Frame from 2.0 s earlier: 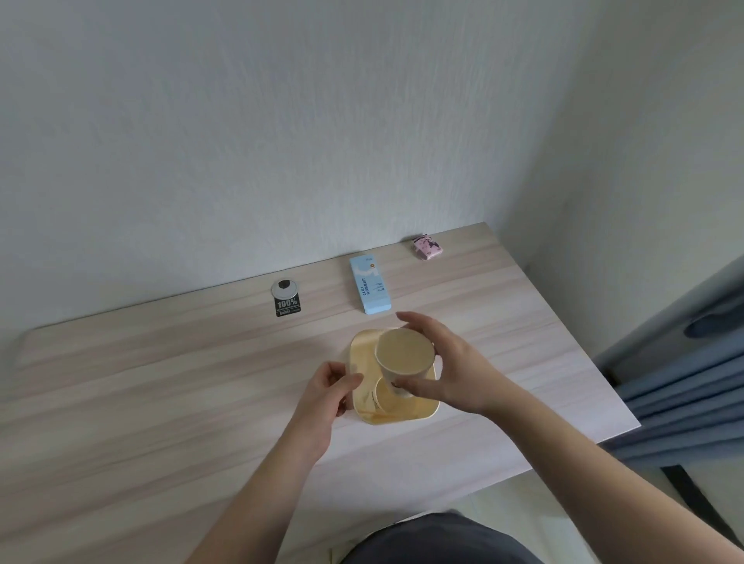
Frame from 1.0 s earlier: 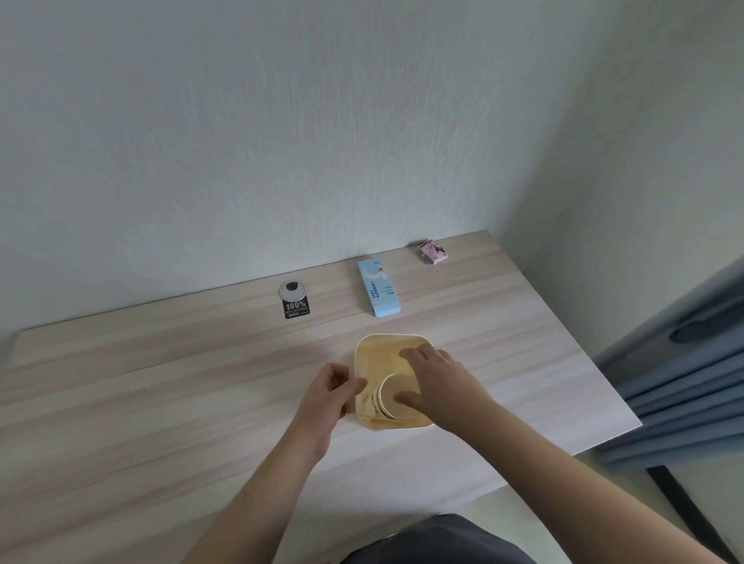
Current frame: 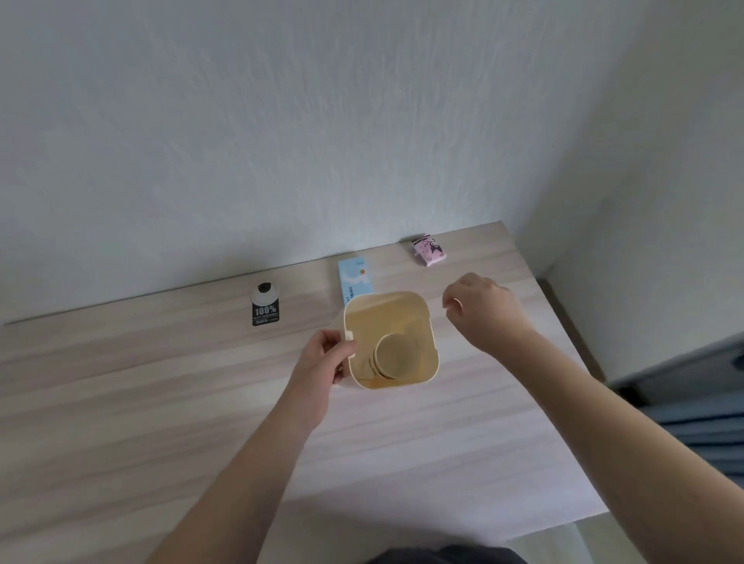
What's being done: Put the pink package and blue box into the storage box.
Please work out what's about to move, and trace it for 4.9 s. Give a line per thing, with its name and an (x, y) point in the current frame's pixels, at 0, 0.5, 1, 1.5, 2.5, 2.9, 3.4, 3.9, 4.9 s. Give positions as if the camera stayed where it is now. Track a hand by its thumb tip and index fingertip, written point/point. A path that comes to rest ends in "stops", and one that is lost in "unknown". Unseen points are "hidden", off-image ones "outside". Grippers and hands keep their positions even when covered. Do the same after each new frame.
cream plastic storage box: (391, 340) (400, 310) (383, 319) (395, 333) (350, 390) (312, 378) (308, 360) (298, 357) (319, 387)
paper cup: (396, 356) (408, 321) (392, 326) (405, 343) (357, 407) (319, 395) (316, 373) (309, 365) (328, 393)
small pink package: (428, 250) (428, 250) (424, 247) (443, 279) (320, 408) (283, 406) (284, 390) (278, 383) hidden
light blue carton: (355, 279) (355, 279) (355, 279) (355, 279) (355, 279) (355, 279) (355, 279) (356, 282) (343, 353)
left hand: (357, 345)/(351, 343) (372, 318)/(362, 319) (354, 329)/(345, 331) (366, 341)/(354, 342) (316, 390)/(307, 388) (273, 387)/(271, 382) (271, 371)/(269, 372) (262, 373)/(260, 372) (291, 391)/(284, 389)
right hand: (458, 304)/(450, 305) (434, 264)/(426, 250) (434, 271)/(422, 253) (456, 283)/(446, 272) (345, 379)/(341, 367) (364, 307)/(362, 304) (354, 320)/(365, 288) (345, 315)/(380, 287) (361, 392)/(370, 358)

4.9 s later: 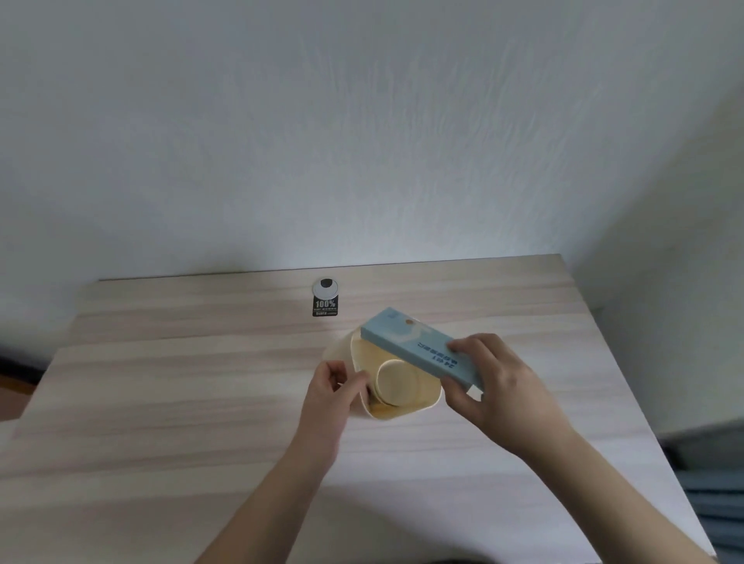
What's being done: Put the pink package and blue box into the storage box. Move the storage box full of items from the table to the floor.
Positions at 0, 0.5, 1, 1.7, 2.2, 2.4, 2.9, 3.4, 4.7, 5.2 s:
cream plastic storage box: (389, 376) (365, 395) (362, 392) (398, 445) (477, 412) (474, 422) (323, 544) outside outside outside
paper cup: (398, 383) (375, 414) (368, 414) (408, 483) (490, 429) (490, 429) (336, 556) outside outside outside
small pink package: hidden hidden (329, 422) (358, 460) (440, 410) (445, 424) outside outside hidden hidden
light blue carton: (420, 347) (368, 374) (370, 372) (438, 416) (507, 371) (500, 370) (346, 447) outside outside outside
left hand: (366, 374)/(355, 373) (338, 397)/(330, 397) (323, 394)/(317, 395) (342, 425)/(363, 402) (427, 443)/(408, 381) (426, 459)/(391, 402) outside outside unknown
right hand: (444, 381)/(453, 352) (366, 392)/(390, 357) (417, 395)/(440, 336) (419, 520)/(445, 383) (503, 482)/(517, 353) (519, 451)/(515, 347) outside/(358, 431) outside outside outside

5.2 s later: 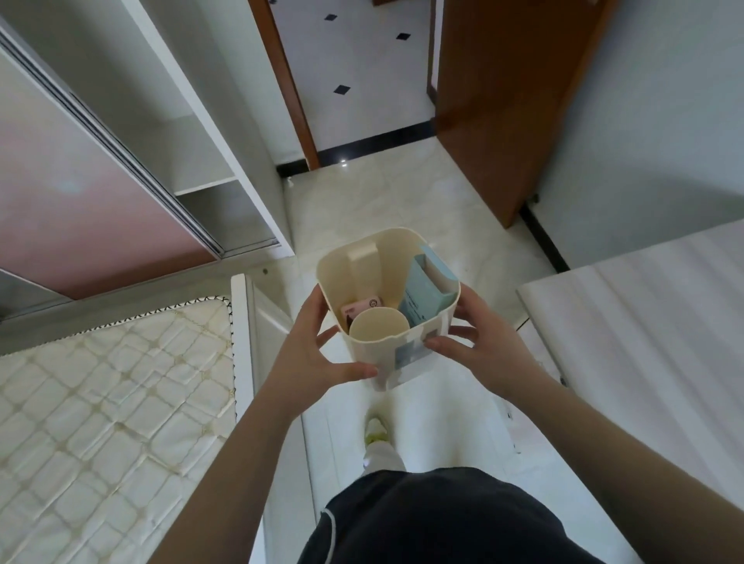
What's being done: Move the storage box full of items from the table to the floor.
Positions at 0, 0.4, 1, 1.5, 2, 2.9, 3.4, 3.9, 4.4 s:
cream plastic storage box: (388, 307) (362, 227) (435, 136) (494, 83) (538, 51) outside outside outside outside
paper cup: (379, 324) (351, 239) (425, 146) (484, 91) (527, 56) outside outside outside outside
small pink package: (359, 309) (334, 225) (413, 132) (476, 79) (524, 45) outside outside outside outside
light blue carton: (427, 287) (393, 211) (466, 126) (526, 75) (562, 39) outside outside outside outside
left hand: (383, 370)/(340, 282) (346, 273)/(325, 199) (417, 178)/(409, 121) (470, 111)/(473, 67) (507, 69)/(530, 37) (711, 102)/outside outside outside outside
right hand: (424, 336)/(431, 280) (385, 250)/(399, 210) (454, 149)/(474, 116) (506, 95)/(532, 77) (547, 57)/(572, 51) outside outside outside outside

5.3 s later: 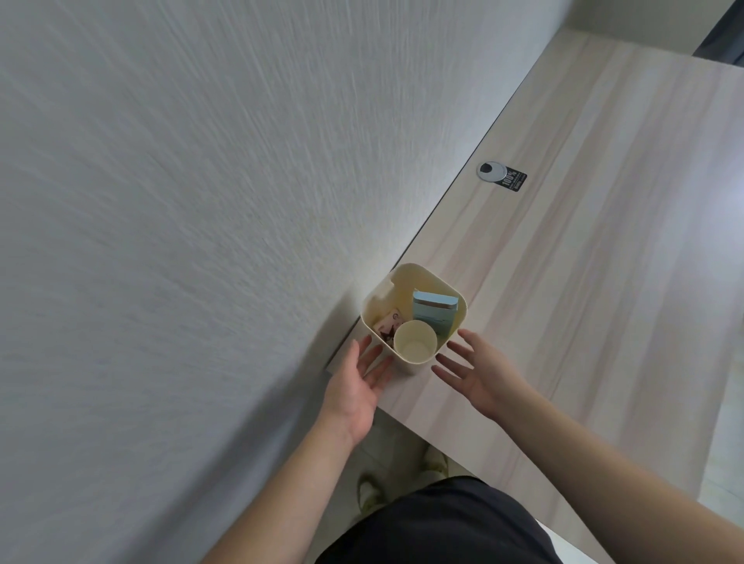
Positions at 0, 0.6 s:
cream plastic storage box: (414, 316) (400, 291)
paper cup: (415, 342) (404, 310)
small pink package: (388, 324) (377, 301)
light blue carton: (434, 312) (417, 277)
left hand: (358, 342)/(377, 339) (356, 317)/(374, 312)
right hand: (458, 332)/(457, 333) (442, 306)/(433, 300)

